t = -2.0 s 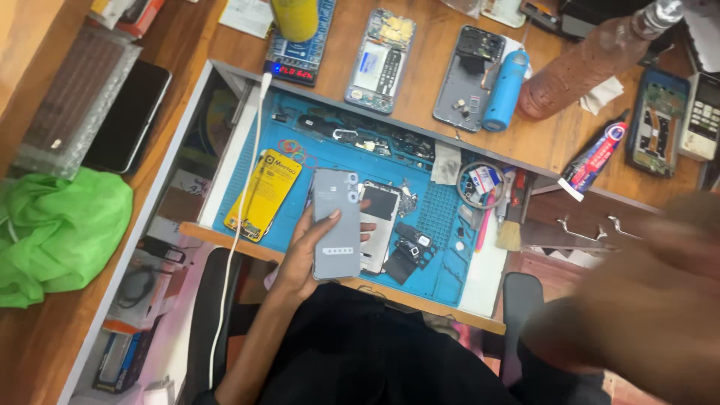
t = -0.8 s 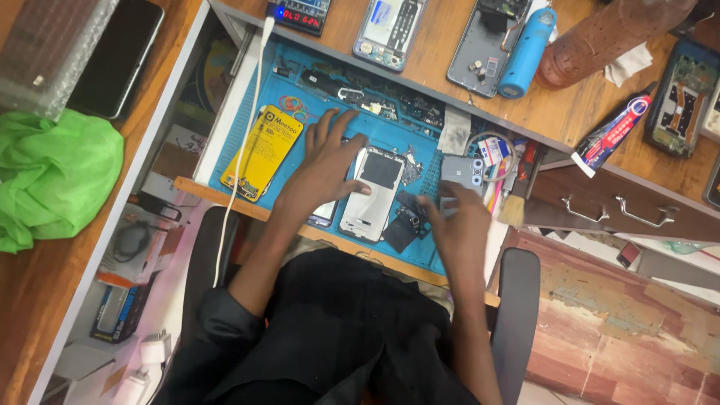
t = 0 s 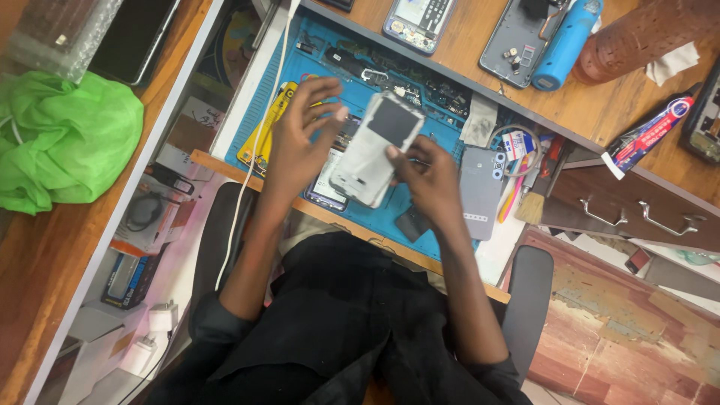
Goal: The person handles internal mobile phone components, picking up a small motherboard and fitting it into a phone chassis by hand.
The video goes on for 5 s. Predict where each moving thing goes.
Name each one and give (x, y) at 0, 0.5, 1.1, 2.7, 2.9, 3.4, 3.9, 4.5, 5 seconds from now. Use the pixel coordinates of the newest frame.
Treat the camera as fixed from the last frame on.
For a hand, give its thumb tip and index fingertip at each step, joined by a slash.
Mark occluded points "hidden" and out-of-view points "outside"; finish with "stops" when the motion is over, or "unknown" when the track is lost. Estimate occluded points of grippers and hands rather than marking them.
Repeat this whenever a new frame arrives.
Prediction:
silver phone panel with black patch: (377, 150) (355, 149) (341, 140) outside (392, 3) hidden hidden hidden hidden
open phone chassis with battery: (420, 17) (420, 17) (420, 17) (372, 165) (364, 176) (366, 153) stops
purple-edged phone frame: (332, 180) (349, 168) hidden hidden hidden hidden hidden hidden hidden
small motherboard with gold shields: outside outside outside (379, 133) (375, 144) (369, 129) (372, 127) (357, 165) (373, 178)
left hand: (349, 118)/(335, 83) (362, 203)/(334, 134) (357, 188)/(310, 107) (413, 17)/(409, 4) (371, 110)/(369, 98) (365, 138)/(358, 111) (373, 120)/(368, 113) (375, 170)/(377, 154) (401, 185)/(393, 169)
right hand: (387, 152)/(388, 145) (351, 163)/(375, 137) (402, 127)/(422, 97) (382, 206)/(372, 191) (372, 230)/(355, 203) (439, 200)/(441, 186) (423, 221)/(432, 208) (427, 186)/(430, 173) (413, 174)/(408, 167)

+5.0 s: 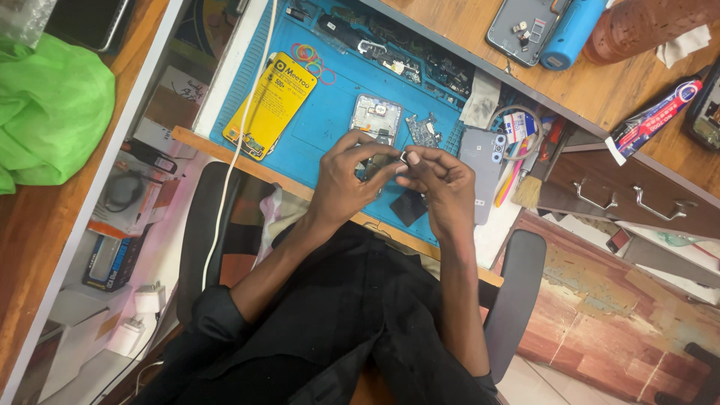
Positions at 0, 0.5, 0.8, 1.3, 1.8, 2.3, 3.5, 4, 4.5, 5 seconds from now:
small motherboard with gold shields: (376, 164) (365, 159) (365, 159) (384, 174) (386, 170) (398, 170) (397, 176) stops
square camera module: hidden hidden hidden hidden (423, 170) (437, 175) (430, 220) (435, 223) (415, 210) (418, 204)
left hand: (403, 169)/(395, 152) (390, 160)/(382, 153) (387, 158)/(380, 155) (403, 175)/(399, 165) (402, 176)/(396, 138) (387, 186)/(389, 179) (391, 202)/(381, 195) (394, 204)/(389, 199) (397, 211)/(393, 206) (402, 217)/(404, 205)
right hand: (415, 157)/(409, 150) (435, 148)/(437, 146) (447, 171)/(443, 157) (414, 177)/(417, 157) (441, 165)/(435, 152) (438, 180)/(453, 164) (436, 215)/(444, 220) (437, 229)/(454, 217) (410, 218)/(420, 192) (418, 211)/(426, 185)

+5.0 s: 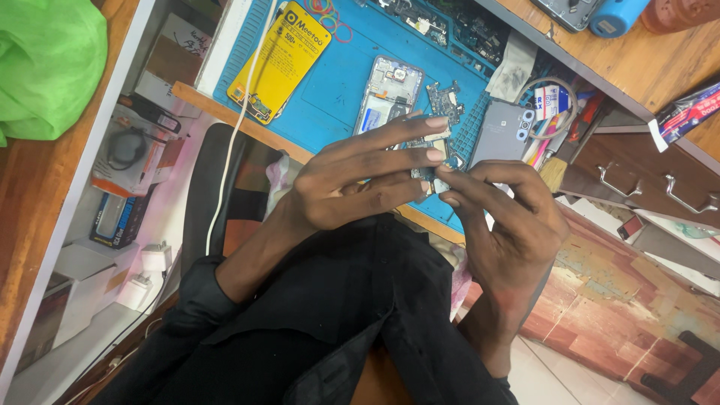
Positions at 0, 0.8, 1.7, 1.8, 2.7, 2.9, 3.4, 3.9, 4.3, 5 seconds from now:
small motherboard with gold shields: (428, 160) (426, 160) (429, 164) (431, 164) (429, 170) (421, 173) (423, 176) (427, 176) (429, 178) (420, 180)
left hand: (422, 199)/(428, 187) (417, 185)/(430, 181) (421, 166)/(430, 150) (422, 167)/(431, 151) (423, 172)/(425, 163) (414, 166)/(417, 164) (420, 170)/(419, 159) (419, 173)/(421, 161) (418, 175)/(419, 164) (408, 172)/(414, 170)
right hand: (439, 194)/(453, 165) (442, 189)/(450, 163) (434, 171)/(451, 166) (435, 170)/(452, 166) (447, 169)/(449, 168) (433, 174)/(440, 170) (446, 169)/(447, 169) (449, 169)/(449, 171) (443, 175)/(450, 175) (422, 180)/(440, 180)

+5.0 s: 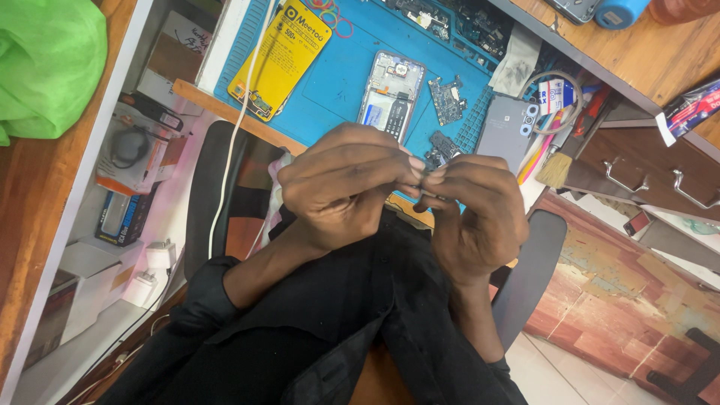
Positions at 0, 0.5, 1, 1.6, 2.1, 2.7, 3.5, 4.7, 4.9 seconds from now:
small motherboard with gold shields: (419, 177) (423, 172) (421, 172) (422, 173) (420, 176) (423, 176) (425, 169) (431, 152) (426, 143)
left hand: (406, 169)/(412, 167) (410, 175)/(413, 166) (396, 176)/(410, 165) (399, 174)/(413, 163) (400, 169)/(410, 162) (407, 161)/(413, 160) (413, 164)/(416, 155) (411, 159)/(415, 127) (416, 144)/(418, 117)
right hand: (421, 177)/(439, 177) (440, 173)/(446, 178) (424, 185)/(437, 171) (425, 189)/(436, 176) (427, 189)/(433, 175) (427, 188)/(434, 172) (405, 174)/(435, 161) (418, 142)/(435, 129) (438, 129)/(458, 97)

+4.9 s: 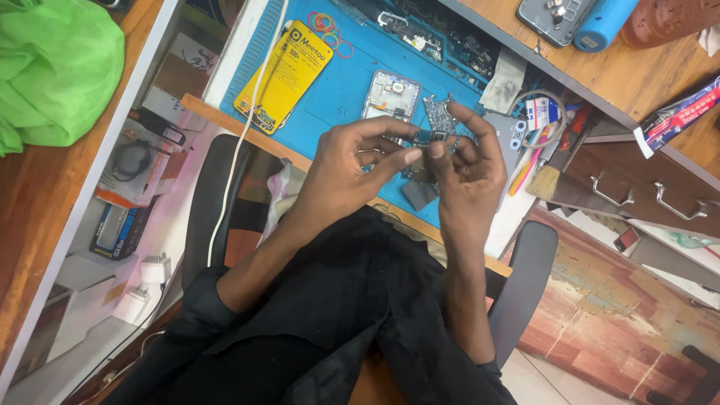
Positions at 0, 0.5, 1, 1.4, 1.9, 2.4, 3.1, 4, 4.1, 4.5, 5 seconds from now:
small motherboard with gold shields: (423, 155) (392, 120) (401, 132) (404, 147) (424, 167) (425, 171) (415, 171) (418, 171) (417, 170) (417, 175) (414, 177)
square camera module: hidden hidden (398, 108) (409, 122) (427, 184) hidden hidden hidden hidden hidden hidden
left hand: (414, 155)/(415, 131) (382, 124)/(388, 98) (402, 148)/(402, 102) (416, 153)/(426, 105) (408, 169)/(410, 175) (419, 200)/(425, 187) (414, 197)/(417, 184) (413, 195)/(417, 184) (413, 193)/(417, 181) (412, 184)/(418, 175) (401, 169)/(414, 170)
right hand: (434, 143)/(452, 113) (443, 180)/(451, 170) (435, 174)/(443, 165) (455, 167)/(460, 158) (473, 167)/(488, 146) (453, 190)/(459, 175) (435, 194)/(445, 174) (435, 197)/(445, 175) (434, 195)/(444, 174) (428, 184)/(438, 170) (436, 179)/(440, 172)

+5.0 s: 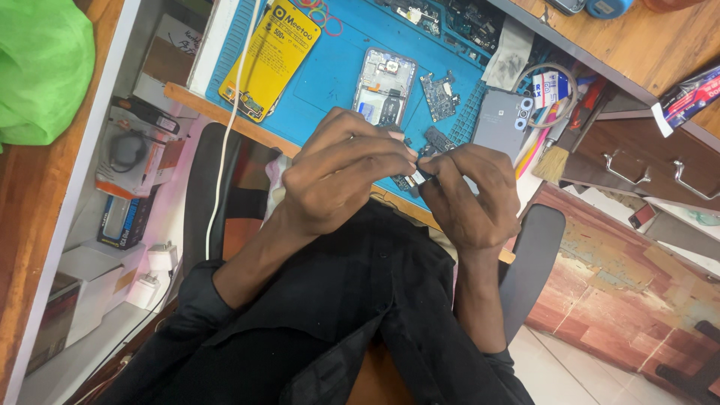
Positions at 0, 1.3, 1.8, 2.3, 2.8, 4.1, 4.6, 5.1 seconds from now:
small motherboard with gold shields: (407, 166) (411, 168) (381, 120) (396, 125) (404, 128) (411, 156) stops
square camera module: hidden hidden (386, 99) (399, 99) (405, 102) hidden hidden hidden
left hand: (393, 159)/(407, 159) (411, 189)/(414, 176) (385, 133)/(382, 88) (398, 137)/(402, 89) (405, 146)/(409, 90) (408, 155)/(412, 119) stops
right hand: (432, 167)/(436, 161) (436, 171)/(441, 164) (468, 144)/(477, 125) (432, 169)/(442, 161) (464, 154)/(470, 145) (417, 130)/(423, 110) stops

